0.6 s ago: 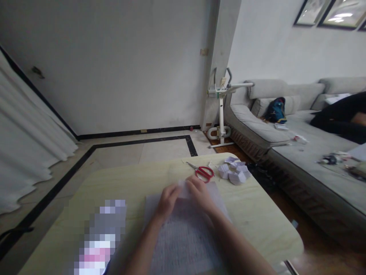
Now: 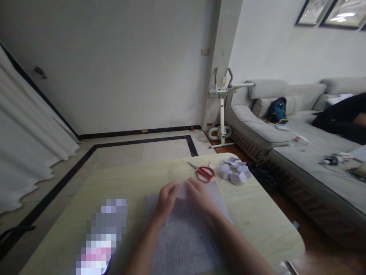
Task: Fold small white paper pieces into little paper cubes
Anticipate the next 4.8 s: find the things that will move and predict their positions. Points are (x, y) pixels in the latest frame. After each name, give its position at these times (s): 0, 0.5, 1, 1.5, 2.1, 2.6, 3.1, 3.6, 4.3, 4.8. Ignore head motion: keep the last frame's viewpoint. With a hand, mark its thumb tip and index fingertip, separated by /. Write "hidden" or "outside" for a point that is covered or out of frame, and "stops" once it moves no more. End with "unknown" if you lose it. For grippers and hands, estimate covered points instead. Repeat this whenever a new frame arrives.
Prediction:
small white paper piece: (182, 189) (180, 189) (179, 185) (182, 186) (182, 187) (185, 187) (180, 180) (179, 181) (182, 186) (182, 187)
left hand: (181, 186)/(180, 193) (179, 184)/(178, 192) (177, 182)/(176, 190) (181, 185)/(179, 193) (180, 185)/(180, 192) (181, 185)/(181, 192) (175, 181)/(176, 178) (178, 183)/(182, 184) (179, 185)/(182, 186) (178, 187)/(181, 187)
right hand: (187, 184)/(189, 191) (186, 187)/(189, 192) (183, 190)/(186, 195) (187, 185)/(190, 191) (188, 185)/(191, 191) (190, 181)/(193, 189) (185, 186)/(187, 191) (178, 193)/(180, 193) (187, 184)/(186, 185) (188, 184)/(185, 181)

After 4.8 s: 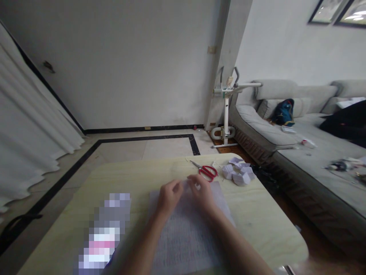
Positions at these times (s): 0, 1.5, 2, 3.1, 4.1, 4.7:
left hand: (181, 184)/(184, 184) (180, 183)/(182, 183) (185, 182)/(184, 176) (189, 185)/(187, 181) (188, 184)/(186, 182) (187, 183)/(186, 183)

